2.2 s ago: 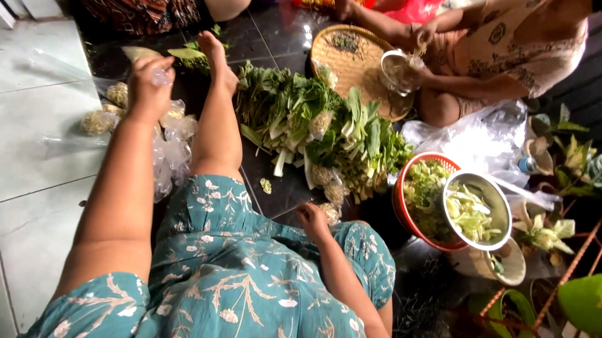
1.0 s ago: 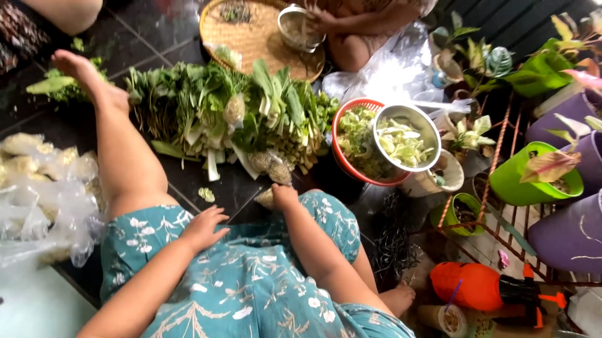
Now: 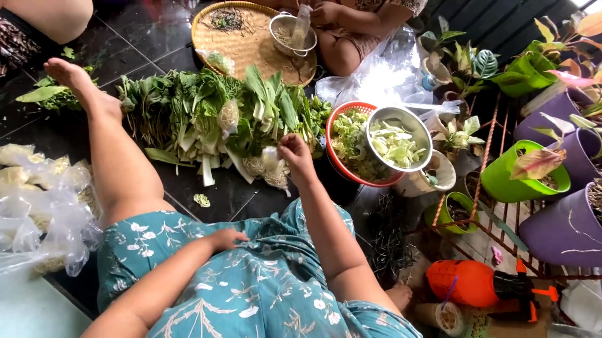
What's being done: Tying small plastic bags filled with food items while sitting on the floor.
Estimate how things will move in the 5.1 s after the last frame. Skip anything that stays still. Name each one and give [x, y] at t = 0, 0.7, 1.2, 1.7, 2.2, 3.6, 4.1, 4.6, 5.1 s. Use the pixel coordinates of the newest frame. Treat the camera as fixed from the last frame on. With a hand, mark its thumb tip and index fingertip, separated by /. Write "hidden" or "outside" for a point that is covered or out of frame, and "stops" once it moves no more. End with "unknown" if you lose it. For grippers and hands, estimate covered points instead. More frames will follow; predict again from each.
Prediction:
small plastic bag of bean sprouts: [270, 158] [232, 221] [234, 234] [233, 217] [275, 205] [83, 122] [74, 146] stops
left hand: [240, 244]/[249, 236] [228, 229]/[230, 216] [226, 225]/[230, 218] [208, 212]/[211, 210] [212, 211]/[213, 210] [97, 135]/[97, 117] [116, 180]/[112, 179] [209, 220]/[208, 213] [208, 215]/[206, 207]
right hand: [278, 147]/[282, 140] [232, 234]/[230, 212] [239, 222]/[235, 217] [258, 203]/[255, 197] [287, 169]/[280, 169] [256, 213]/[251, 211] [282, 197]/[280, 194] [275, 157]/[275, 152] [264, 164]/[266, 163]

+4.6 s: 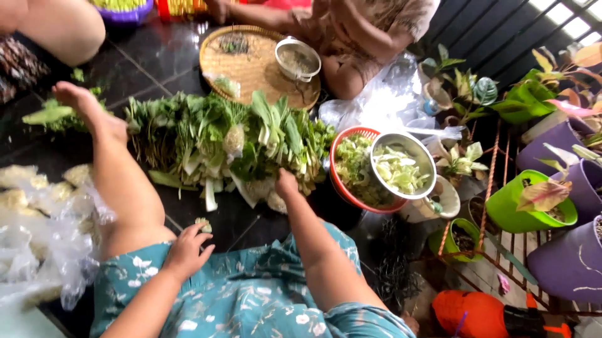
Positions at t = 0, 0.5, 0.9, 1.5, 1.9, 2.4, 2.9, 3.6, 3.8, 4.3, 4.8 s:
small plastic bag of bean sprouts: [262, 187] [258, 191] [236, 238] [231, 247] [229, 246] [232, 244] [229, 244] [232, 244] [230, 248] [271, 225] [248, 241]
left hand: [211, 248]/[210, 240] [210, 242]/[209, 233] [236, 251]/[228, 222] [227, 246]/[226, 234] [228, 244]/[228, 234] [227, 240]/[227, 231] [226, 239]/[227, 232] [232, 238]/[232, 235] [230, 238]/[229, 235] [216, 234]/[216, 231] [215, 228]/[212, 226]
right hand: [278, 181]/[279, 176] [267, 189]/[269, 187] [241, 230]/[242, 225] [231, 243]/[230, 237] [233, 241]/[233, 237] [237, 236]/[237, 233] [241, 234]/[240, 231] [245, 235]/[243, 231] [247, 233]/[247, 229] [265, 226]/[262, 223] [280, 202]/[277, 206]

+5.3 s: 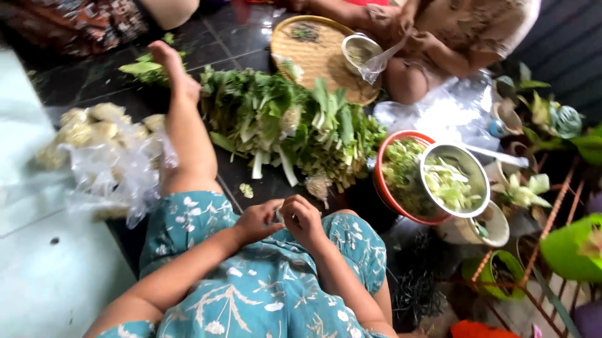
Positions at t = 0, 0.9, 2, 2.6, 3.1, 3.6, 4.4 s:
small plastic bag of bean sprouts: [277, 216] [137, 121] [142, 116] stops
small plastic bag of bean sprouts: [318, 186] [318, 186] [298, 186] [266, 188] [264, 216] [263, 217] [265, 222]
left hand: [281, 227]/[280, 208] [158, 149]/[154, 147] [262, 209]/[263, 198] [269, 207]/[257, 199] [261, 207]/[268, 205] [258, 204]/[265, 201] [267, 213]/[267, 207]
right hand: [285, 212]/[281, 214] [290, 213]/[290, 212] [306, 196]/[303, 192] [272, 209]/[262, 195] [271, 213]/[270, 197] [270, 209]/[270, 206] [273, 210]/[272, 204]

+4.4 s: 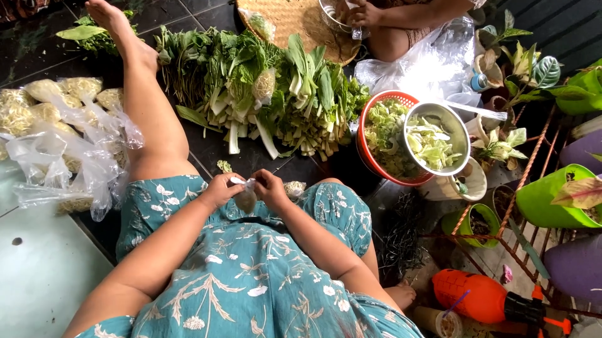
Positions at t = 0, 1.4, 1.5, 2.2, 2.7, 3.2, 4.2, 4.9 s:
small plastic bag of bean sprouts: [245, 198] [244, 200] [242, 202] [245, 192] [244, 203] [242, 195] [290, 192] [264, 184]
left hand: [247, 189]/[246, 182] [243, 194]/[243, 189] [244, 194]/[242, 189] [247, 199]/[252, 181] [251, 193]/[249, 194] [251, 187]/[250, 189] [230, 168]/[229, 167] [256, 203]/[259, 176]
right hand: [253, 185]/[251, 179] [248, 193]/[247, 190] [249, 193]/[248, 190] [254, 196]/[253, 193] [261, 192]/[260, 187] [266, 187]/[266, 183] [308, 170]/[307, 165] [278, 170]/[277, 165]

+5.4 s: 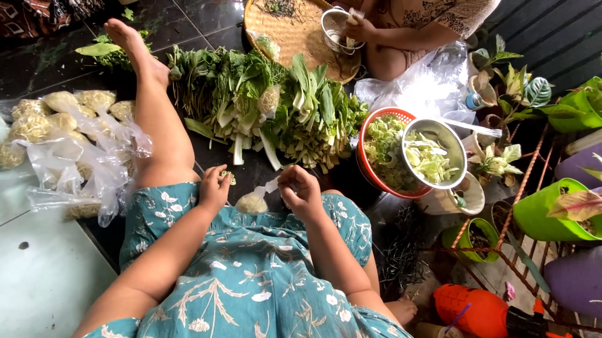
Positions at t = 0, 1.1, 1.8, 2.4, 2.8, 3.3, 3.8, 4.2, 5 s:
small plastic bag of bean sprouts: [252, 203] [266, 201] [236, 173] [101, 106] stops
small plastic bag of bean sprouts: [299, 202] [299, 202] [299, 202] [299, 202] [291, 197] [289, 204] [256, 182] [257, 185] [253, 222]
left hand: [231, 177]/[228, 165] [265, 209]/[267, 172] [205, 138]/[212, 148] [144, 158]/[132, 147] [160, 150]/[133, 128] [245, 210]/[244, 199] [262, 190]/[261, 167] [261, 185]/[255, 181] [248, 207]/[253, 204]
right hand: [280, 185]/[279, 182] [280, 179]/[274, 184] [272, 187]/[266, 182] [298, 182]/[296, 179] [292, 194]/[300, 183] [291, 202]/[292, 198] [273, 174]/[269, 172] [269, 182]/[264, 174] [258, 212]/[261, 206]

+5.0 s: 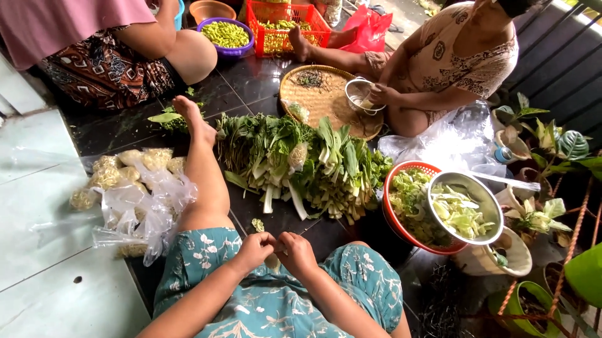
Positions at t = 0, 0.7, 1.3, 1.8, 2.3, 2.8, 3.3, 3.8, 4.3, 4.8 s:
small plastic bag of bean sprouts: [273, 260] [268, 251] [266, 257] [258, 260] [302, 247] [290, 233] [298, 227] [268, 250] [167, 139] [177, 142]
left hand: [271, 249]/[276, 246] [276, 253]/[275, 240] [273, 254]/[274, 241] [266, 254]/[265, 248] [242, 233]/[244, 232] [245, 232]/[246, 231] [249, 233]/[250, 226] [269, 215]/[270, 215] [193, 170]/[189, 166] [226, 211]/[213, 197]
right hand: [279, 253]/[282, 246] [277, 252]/[274, 246] [276, 249]/[274, 252] [284, 252]/[283, 254] [309, 240]/[305, 239] [336, 214]/[332, 211] [317, 209]/[311, 207] [280, 239]/[274, 229] [296, 254]/[301, 244] [292, 250]/[296, 241]

